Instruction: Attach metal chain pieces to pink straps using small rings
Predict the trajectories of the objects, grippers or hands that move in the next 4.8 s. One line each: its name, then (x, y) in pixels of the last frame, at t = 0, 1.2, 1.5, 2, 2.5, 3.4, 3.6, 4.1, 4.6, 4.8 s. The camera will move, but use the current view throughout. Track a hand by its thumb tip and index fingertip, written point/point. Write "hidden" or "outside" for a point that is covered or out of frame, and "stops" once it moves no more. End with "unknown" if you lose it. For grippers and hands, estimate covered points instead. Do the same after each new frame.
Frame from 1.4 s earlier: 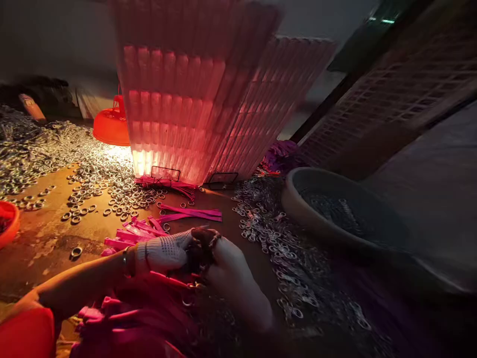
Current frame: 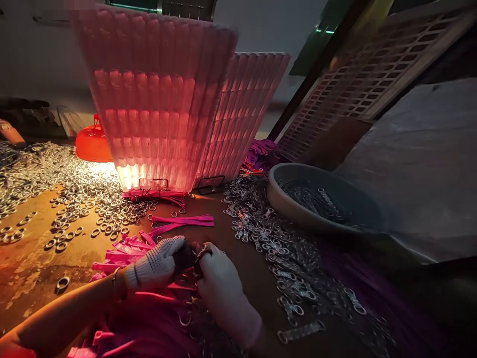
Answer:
silver metal chain piece: (196, 261) (233, 237) (232, 238) (202, 243) (195, 250) (202, 260) hidden hidden hidden hidden
silver metal chain piece: hidden hidden hidden hidden hidden hidden hidden (236, 224) (195, 253) (199, 256)
pink strap: (175, 227) (175, 227) (178, 218) (176, 250) (168, 262) (165, 249) hidden hidden hidden hidden
left hand: (185, 257)/(185, 260) (212, 217)/(215, 220) (213, 219)/(215, 219) (201, 238)/(196, 245) (185, 253)/(188, 259) (157, 245)/(161, 245) (171, 232)/(180, 247) (184, 261)/(195, 252) unknown
right hand: (209, 272)/(196, 260) (233, 235)/(227, 239) (235, 240)/(227, 238) (213, 254)/(205, 251) (210, 263)/(199, 255) (215, 277)/(214, 272) (247, 229)/(245, 229) (237, 228)/(233, 224) (197, 264)/(183, 246) (206, 265)/(196, 248)

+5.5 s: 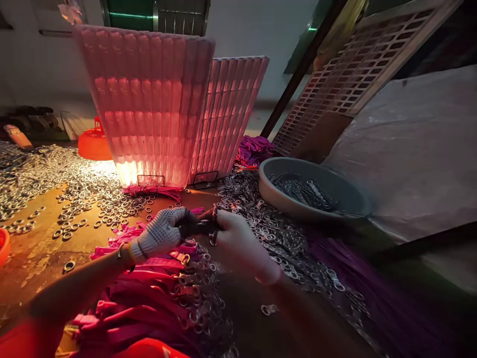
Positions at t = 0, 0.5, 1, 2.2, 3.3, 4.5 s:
silver metal chain piece: (203, 225) (206, 221) (219, 233) (179, 241) (189, 245) hidden
pink strap: hidden hidden hidden (160, 254) (160, 239) hidden
left hand: (197, 227)/(195, 229) (205, 211)/(200, 220) unknown
right hand: (211, 232)/(199, 231) (207, 227)/(211, 226) (225, 227)/(217, 223) (192, 251)/(185, 251) (198, 254)/(198, 248) (167, 234)/(164, 222)

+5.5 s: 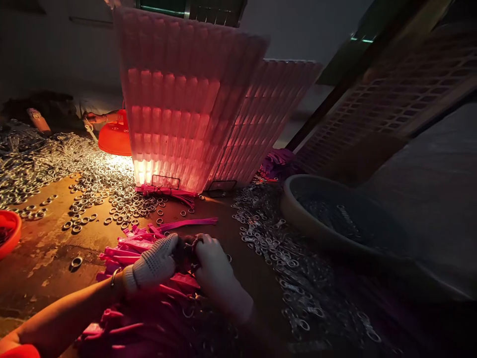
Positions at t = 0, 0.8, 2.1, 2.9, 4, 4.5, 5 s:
silver metal chain piece: (189, 253) (236, 247) (195, 252) hidden hidden hidden hidden
silver metal chain piece: hidden hidden hidden (251, 236) hidden (192, 243) (197, 247)
left hand: (183, 252)/(180, 255) (217, 222)/(218, 221) (190, 257)/(188, 265) (179, 220)/(180, 237) unknown
right hand: (198, 255)/(192, 248) (239, 250)/(228, 241) (208, 269)/(200, 263) (255, 248)/(249, 244) unknown

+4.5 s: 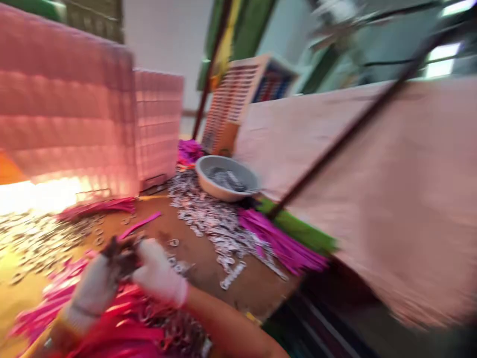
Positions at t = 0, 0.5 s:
left hand: (137, 240)/(148, 240) (124, 261)/(127, 255)
right hand: (116, 274)/(118, 256) (142, 261)/(136, 250)

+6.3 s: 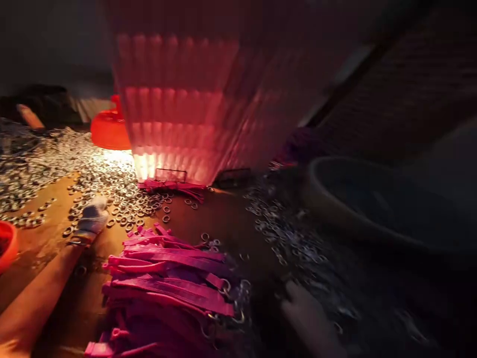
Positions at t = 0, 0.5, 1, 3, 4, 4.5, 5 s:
pile of pink straps with metal chain pieces: (171, 293) (171, 293) (171, 293) (171, 293) (171, 293) (176, 278) (181, 264)
bunch of loose metal rings: hidden (119, 200) (127, 199) (101, 205) (112, 195) (106, 201) (106, 201)
right hand: (266, 284)/(262, 275) (207, 220)/(205, 216) (190, 228)/(191, 225) (207, 251)/(204, 252) outside/(245, 353) unknown

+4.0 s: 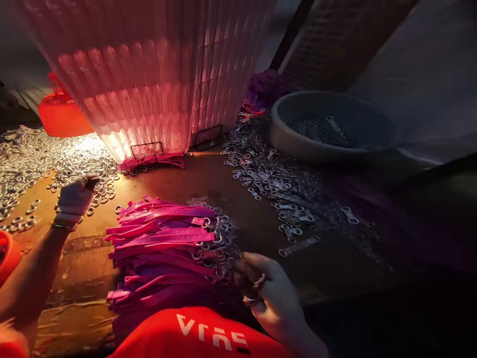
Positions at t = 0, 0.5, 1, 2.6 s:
pile of pink straps with metal chain pieces: (171, 254) (173, 240) (174, 227) (178, 226)

